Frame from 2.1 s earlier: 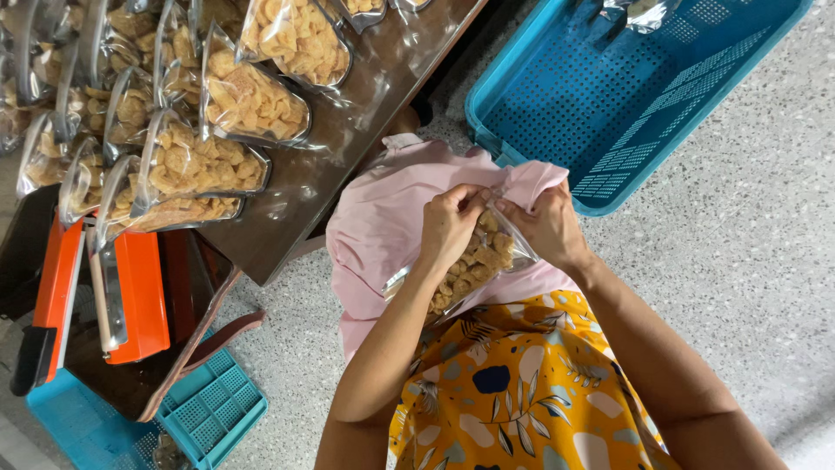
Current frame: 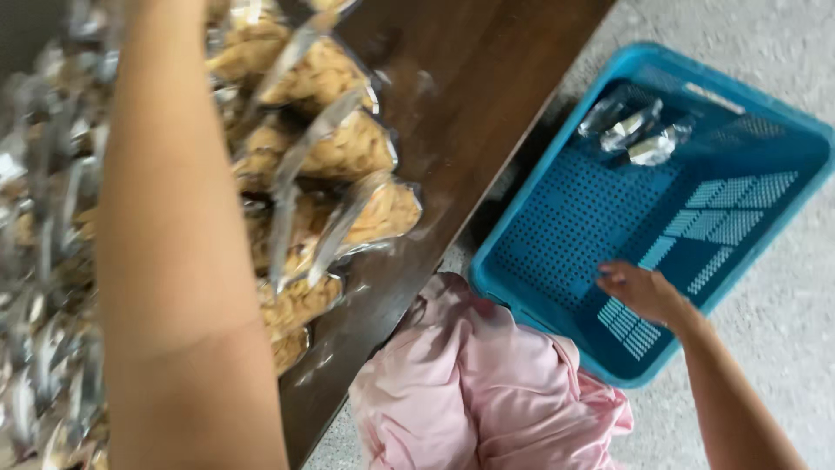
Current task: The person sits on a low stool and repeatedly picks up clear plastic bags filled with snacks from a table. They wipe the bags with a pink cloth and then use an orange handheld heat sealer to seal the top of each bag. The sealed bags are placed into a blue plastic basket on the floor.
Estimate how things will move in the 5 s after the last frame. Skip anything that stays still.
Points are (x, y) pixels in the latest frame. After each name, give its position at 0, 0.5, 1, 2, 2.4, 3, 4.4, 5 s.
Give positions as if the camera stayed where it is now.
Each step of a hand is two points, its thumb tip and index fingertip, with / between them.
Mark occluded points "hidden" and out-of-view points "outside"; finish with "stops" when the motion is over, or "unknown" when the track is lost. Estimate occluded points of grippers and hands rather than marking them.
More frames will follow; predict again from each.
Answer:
pink cloth: (476, 392) (476, 392) (476, 392) (495, 429) (520, 408) (559, 427) (490, 444) (496, 428)
clear foil-backed snack bag: (320, 5) (289, 37) hidden hidden hidden hidden hidden hidden
clear foil-backed snack bag: (658, 145) (652, 146) (641, 216) (439, 462) (446, 463) (448, 468) outside (422, 467)
right hand: (601, 284)/(603, 265) (657, 151)/(647, 126) (653, 205)/(662, 210) (554, 381)/(552, 376) (651, 357)/(601, 365) (726, 387)/(677, 365) (483, 443)/(508, 432) outside

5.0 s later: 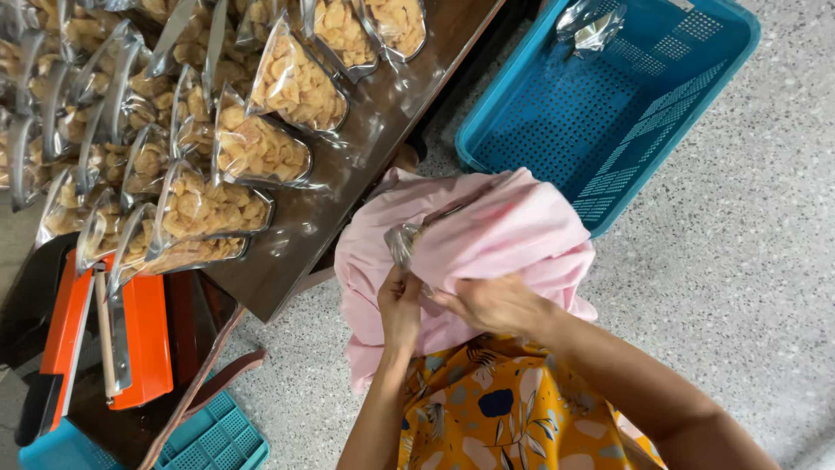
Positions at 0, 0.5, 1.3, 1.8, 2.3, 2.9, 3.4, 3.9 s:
pink cloth: (476, 248) (476, 278) (447, 243) (493, 258) (420, 240) (412, 247) (419, 258) (436, 268)
clear foil-backed snack bag: (415, 238) (463, 230) (434, 290) (448, 293) (466, 275) stops
left hand: (415, 276)/(426, 271) (408, 265)/(414, 264) (420, 310)/(423, 303) (486, 286)/(492, 266) (481, 218)/(484, 210) (475, 217)/(474, 206) (480, 217)/(474, 208) (514, 227)/(483, 202)
right hand: (443, 301)/(466, 297) (566, 173)/(555, 174) (456, 239)/(463, 228) (641, 246)/(581, 229) (515, 250)/(513, 240) (517, 242)/(543, 255) (554, 281)/(560, 292) (573, 260)/(567, 245)

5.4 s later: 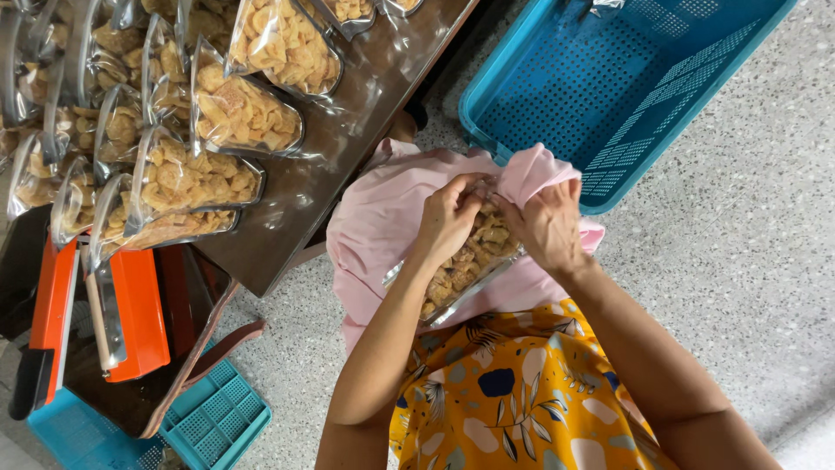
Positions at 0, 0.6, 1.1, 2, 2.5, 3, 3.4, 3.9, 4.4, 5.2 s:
pink cloth: (404, 228) (398, 229) (416, 233) (457, 250) (457, 250) (457, 250) (457, 250) (457, 250) (524, 230) (469, 219)
clear foil-backed snack bag: (467, 258) (470, 254) (460, 267) outside outside outside hidden hidden hidden hidden
clear foil-backed snack bag: (608, 4) (608, 4) (608, 4) (608, 4) outside (613, 43) (580, 44) (437, 159) (429, 205) (435, 237)
left hand: (478, 194)/(485, 178) (482, 178)/(481, 178) (504, 209)/(509, 190) unknown
right hand: (499, 200)/(509, 177) (504, 205)/(507, 182) (542, 252)/(562, 239) (591, 148)/(592, 151) (619, 4)/outside (615, 29)/(620, 29) (581, 57)/(568, 53) (544, 214)/(559, 216) (702, 172)/(646, 174) (457, 220)/(465, 200)

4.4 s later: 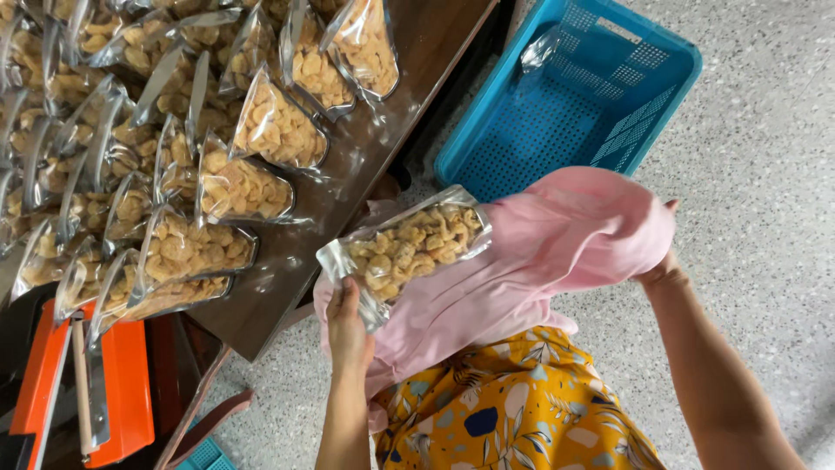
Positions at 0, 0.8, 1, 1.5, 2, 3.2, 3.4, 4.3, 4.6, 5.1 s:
pink cloth: (502, 268) (450, 260) (454, 299) (452, 257) (478, 284) (465, 262) (453, 275) (410, 277) (400, 283) (390, 274)
clear foil-backed snack bag: (410, 248) (418, 279) (449, 259) (405, 290) (450, 239) (413, 307) (421, 287) (450, 281) stops
left hand: (348, 281)/(356, 268) (411, 301)/(414, 290) (405, 290)/(410, 283) (407, 302)/(412, 297) (400, 291)/(402, 286) (412, 316)/(411, 308) (406, 311)/(410, 303) (453, 232)/(452, 224) (460, 233)/(456, 228) (460, 231)/(463, 222)
right hand: (647, 204)/(602, 209) (436, 260)/(442, 241) (520, 210)/(510, 221) (420, 299)/(429, 286) (610, 213)/(576, 200) (432, 304)/(427, 289) (461, 225)/(456, 216) (505, 276)/(509, 273) (472, 227)/(473, 215) (482, 232)/(483, 222)

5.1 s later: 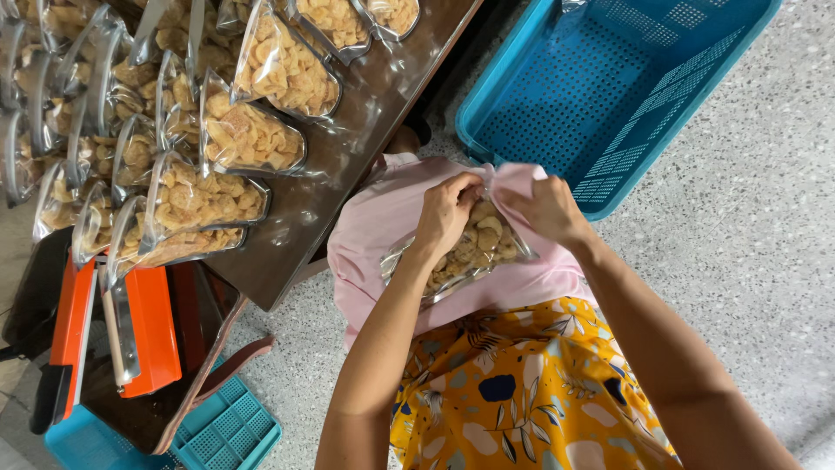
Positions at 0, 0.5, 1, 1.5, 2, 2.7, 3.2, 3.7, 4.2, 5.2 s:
pink cloth: (404, 235) (442, 257) (453, 250) (433, 243) (418, 241) (438, 248) (459, 254) (458, 254) (471, 252) (471, 252)
clear foil-backed snack bag: (467, 248) (468, 241) (466, 248) (467, 251) (469, 242) (466, 242) (468, 263) outside outside outside
clear foil-backed snack bag: (574, 4) (574, 4) (574, 4) (574, 4) (574, 4) (574, 4) (574, 4) (574, 4) (574, 4) (573, 76)
left hand: (479, 191)/(482, 181) (467, 178)/(463, 175) (509, 186)/(479, 168) (506, 192)/(487, 154) (480, 180)/(485, 178) (487, 176)/(485, 174) (505, 210)/(502, 209) outside unknown
right hand: (503, 193)/(504, 182) (570, 259)/(572, 264) (574, 216)/(567, 190) (507, 208)/(516, 189) (503, 188)/(510, 176) (529, 232)/(528, 222) (565, 204)/(564, 214) (572, 216)/(584, 224) (583, 47)/(589, 17) (592, 58)/(589, 66)

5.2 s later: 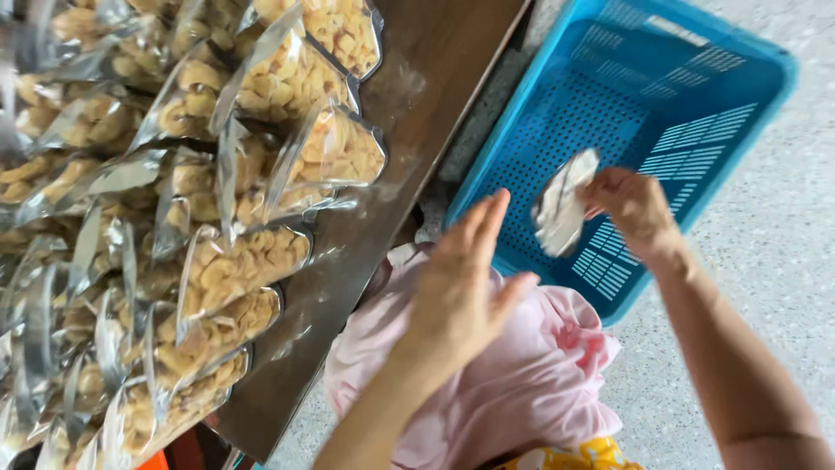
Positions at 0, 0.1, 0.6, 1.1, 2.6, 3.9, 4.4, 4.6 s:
pink cloth: (496, 366) (496, 366) (496, 366) (475, 387) (456, 401) (504, 454) (473, 391) (440, 379)
clear foil-backed snack bag: (564, 202) (548, 244) (476, 362) (421, 384) (420, 441) (456, 397) outside outside
left hand: (530, 271)/(494, 183) (574, 326)/(520, 234) (415, 387)/(416, 359) (352, 426)/(359, 394) (423, 445)/(429, 429) (405, 452)/(409, 439) outside outside
right hand: (583, 190)/(581, 194) (564, 238)/(563, 240) (585, 303)/(588, 286) (623, 301)/(600, 290) (434, 444)/(441, 424) (673, 372)/(643, 386) outside/(463, 455) (477, 407)/(475, 369)

